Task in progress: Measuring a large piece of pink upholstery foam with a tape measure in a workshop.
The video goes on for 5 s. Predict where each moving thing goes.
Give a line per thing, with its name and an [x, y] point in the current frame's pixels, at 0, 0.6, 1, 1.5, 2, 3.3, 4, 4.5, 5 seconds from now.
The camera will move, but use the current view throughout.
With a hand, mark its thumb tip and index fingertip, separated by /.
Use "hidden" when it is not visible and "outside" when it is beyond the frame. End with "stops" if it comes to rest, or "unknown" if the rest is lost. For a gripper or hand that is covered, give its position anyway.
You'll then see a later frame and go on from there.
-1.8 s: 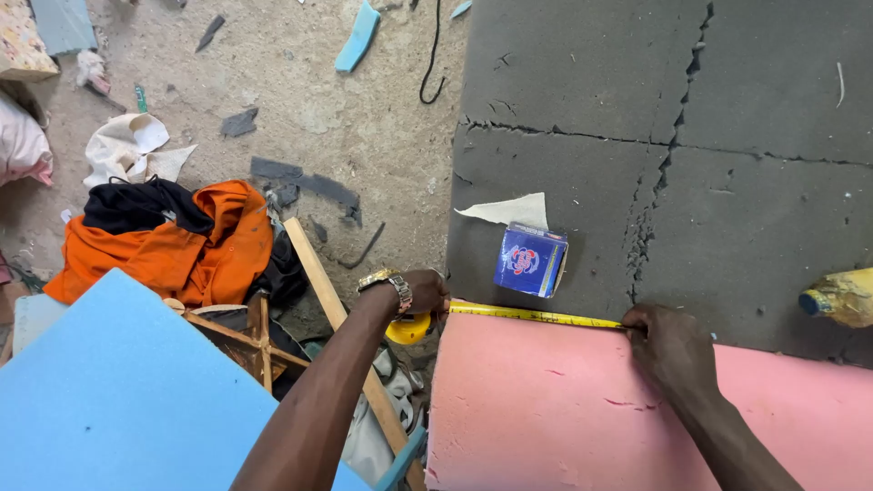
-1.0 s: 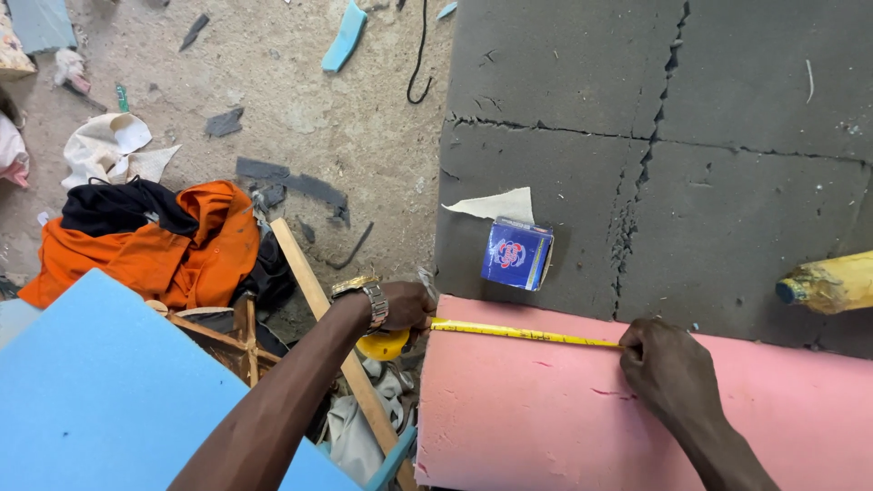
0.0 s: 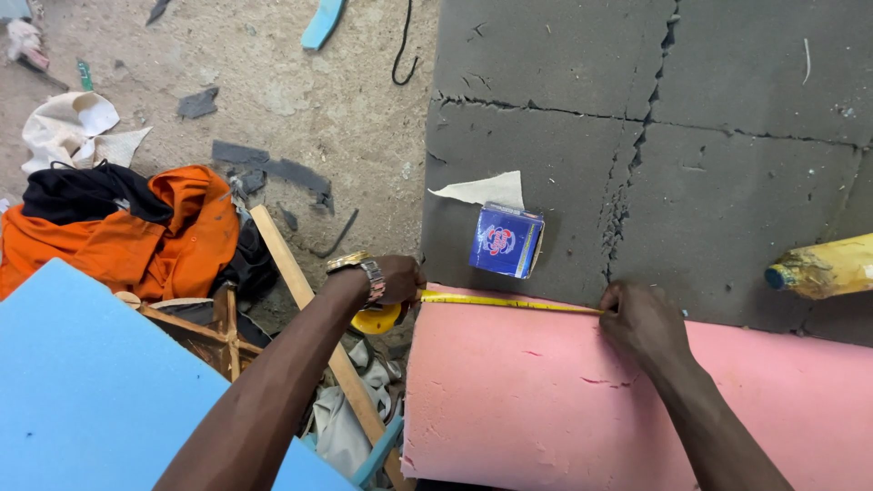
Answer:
yellow tape measure: [484, 300] [482, 358] [488, 402] [504, 455] [504, 460] [504, 460] [506, 460] [515, 460] [503, 460]
left hand: [418, 299]/[411, 309] [414, 344]/[399, 365] [401, 391]/[396, 407] [404, 431]/[423, 429] [407, 434]/[415, 442] [412, 435]/[407, 442] [409, 433]/[408, 439] [421, 430]/[421, 433] [420, 429]/[415, 435]
right hand: [610, 312]/[602, 316] [628, 390]/[626, 384] [626, 436]/[628, 424] outside/[625, 483] outside/[617, 479] outside/[617, 476] [610, 485]/[615, 474] unknown

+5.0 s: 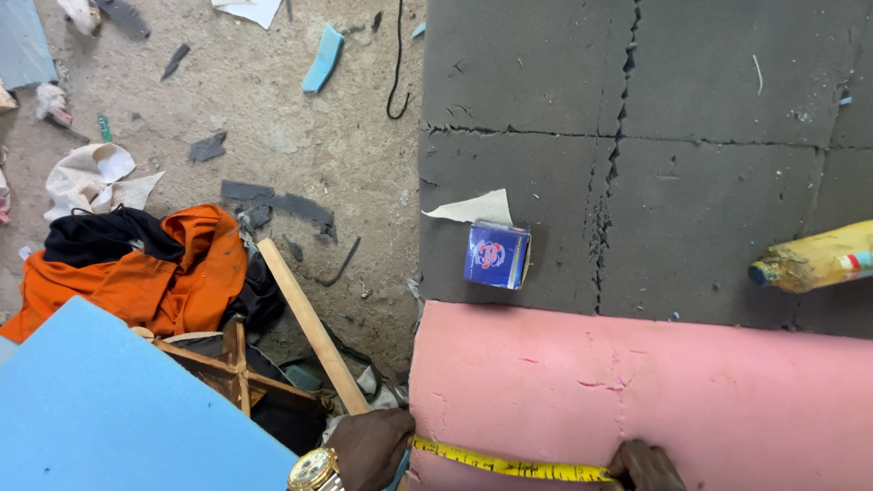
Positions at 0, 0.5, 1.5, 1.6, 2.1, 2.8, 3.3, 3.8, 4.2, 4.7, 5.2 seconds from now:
yellow tape measure: [505, 466] [500, 467] [487, 318] [484, 300] [483, 308] [481, 328] [502, 386] [509, 456] outside [513, 463] [510, 467]
left hand: [418, 435]/[414, 442] [410, 443]/[396, 452] [413, 323]/[408, 323] [417, 302]/[416, 312] [415, 304]/[413, 315] [415, 322]/[412, 337] [410, 376]/[397, 392] [405, 447]/[403, 455] [409, 482]/[408, 490] [398, 454]/[397, 472] [410, 457]/[403, 470]
right hand: [611, 485]/[618, 472] [611, 489]/[613, 472] [611, 328]/[609, 332] [607, 315]/[597, 316] [605, 315]/[589, 316] [619, 340]/[610, 347] [627, 413]/[625, 403] [630, 481]/[629, 470] outside [630, 482]/[635, 481] [627, 487]/[628, 482]

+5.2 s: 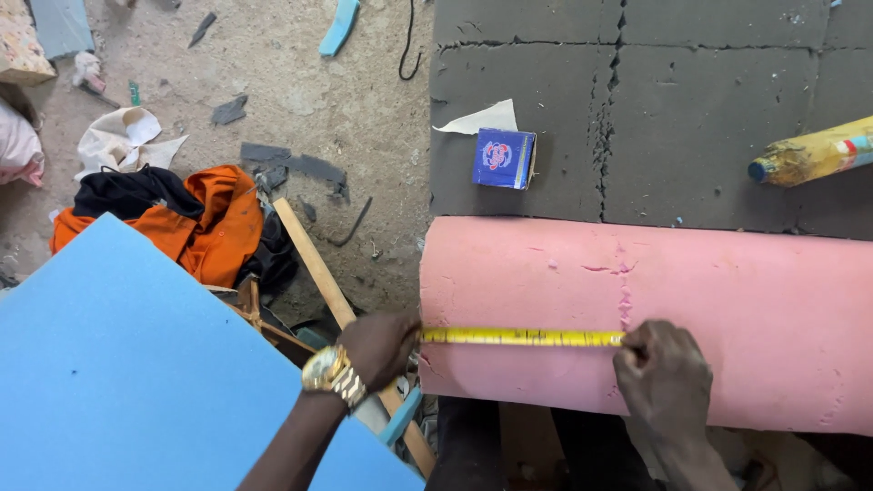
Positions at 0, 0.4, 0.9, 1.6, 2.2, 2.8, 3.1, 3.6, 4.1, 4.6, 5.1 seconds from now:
yellow tape measure: [516, 337] [524, 387] [571, 226] [572, 217] [579, 216] [582, 216] [595, 217] [616, 218] [622, 215] stops
left hand: [419, 327]/[412, 342] [430, 380]/[426, 391] [416, 231]/[405, 252] [431, 226]/[421, 236] [425, 213]/[425, 224] [423, 205]/[424, 219] [422, 210]/[424, 213] [424, 216]/[425, 222] [430, 213]/[429, 224] stops
right hand: [630, 353]/[631, 349] [647, 400]/[648, 393] [825, 227]/[806, 229] [817, 218]/[799, 221] [800, 223]/[780, 228] [792, 231]/[777, 234] [794, 229]/[781, 228] [823, 241]/[813, 224] [828, 221]/[819, 219] [826, 223]/[818, 213] [837, 220]/[825, 208]

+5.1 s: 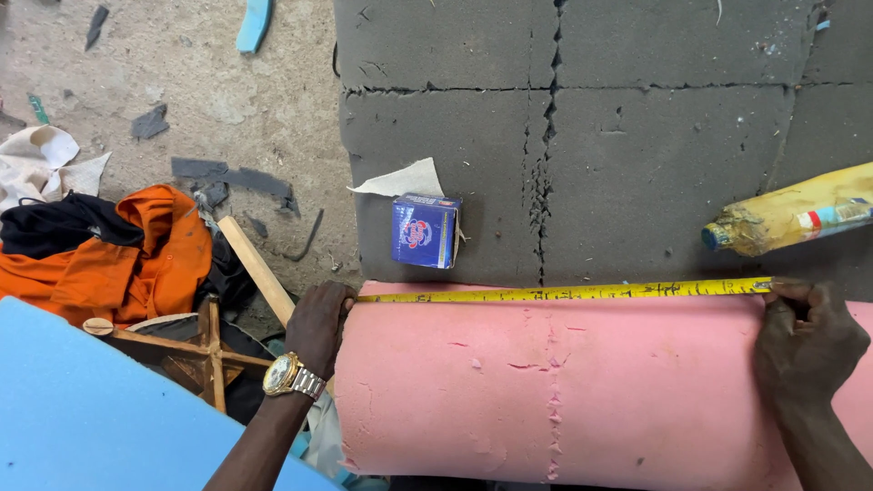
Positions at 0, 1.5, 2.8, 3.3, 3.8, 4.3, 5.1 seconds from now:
yellow tape measure: [559, 293] [543, 289] [516, 284] [513, 287] [514, 287] [516, 289] [526, 357]
left hand: [350, 298]/[352, 305] [351, 292]/[348, 304] [352, 285]/[343, 302] [352, 293]/[340, 308] [351, 291]/[340, 305] [352, 287]/[341, 305] [330, 349]/[319, 370]
right hand: [791, 305]/[780, 289] [759, 297]/[757, 280] [749, 287]/[737, 284] [751, 293]/[734, 289] [750, 294]/[729, 288] [747, 303]/[731, 300] [789, 362]/[774, 355]

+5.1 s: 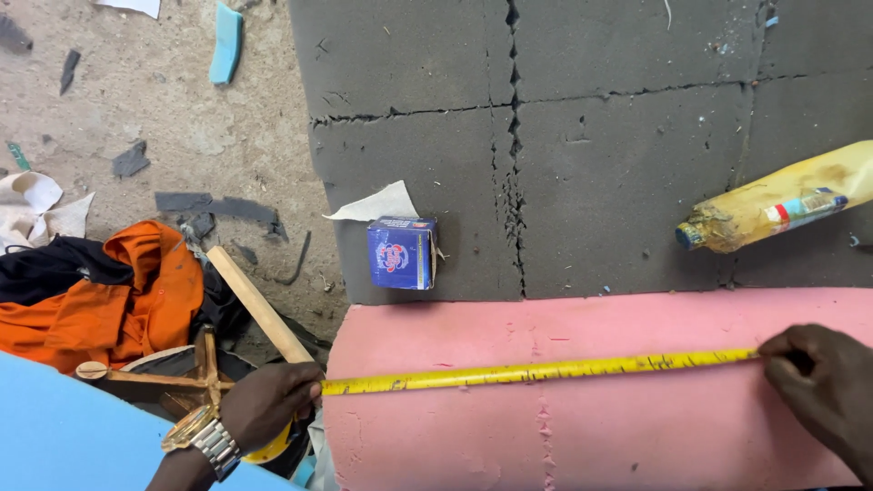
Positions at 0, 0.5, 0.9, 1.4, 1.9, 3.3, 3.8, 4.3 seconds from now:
yellow tape measure: [516, 372] [507, 308] [514, 352] [532, 380] [550, 437] [527, 395] [552, 486] [567, 343]
left hand: [319, 382]/[309, 403] [336, 324]/[328, 340] [326, 374]/[315, 389] [320, 405]/[315, 421] [325, 469]/[346, 445] [327, 407]/[329, 424] outside [307, 381]/[298, 401]
right hand: [777, 357]/[763, 350] [739, 303]/[722, 299] [766, 339]/[754, 330] [778, 365]/[767, 351] [801, 432]/[792, 416] [792, 392]/[782, 385] [804, 488]/[801, 476] outside

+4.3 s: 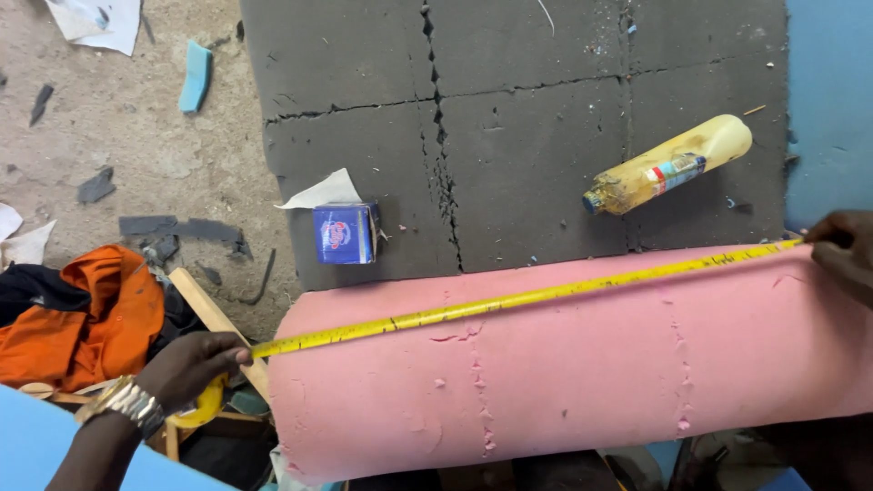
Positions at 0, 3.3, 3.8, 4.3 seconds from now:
yellow tape measure: [496, 303] [456, 275] [513, 270] [512, 277]
left hand: [251, 349]/[244, 371] [286, 296]/[292, 309] [290, 297]/[301, 305] [296, 306]/[282, 319]

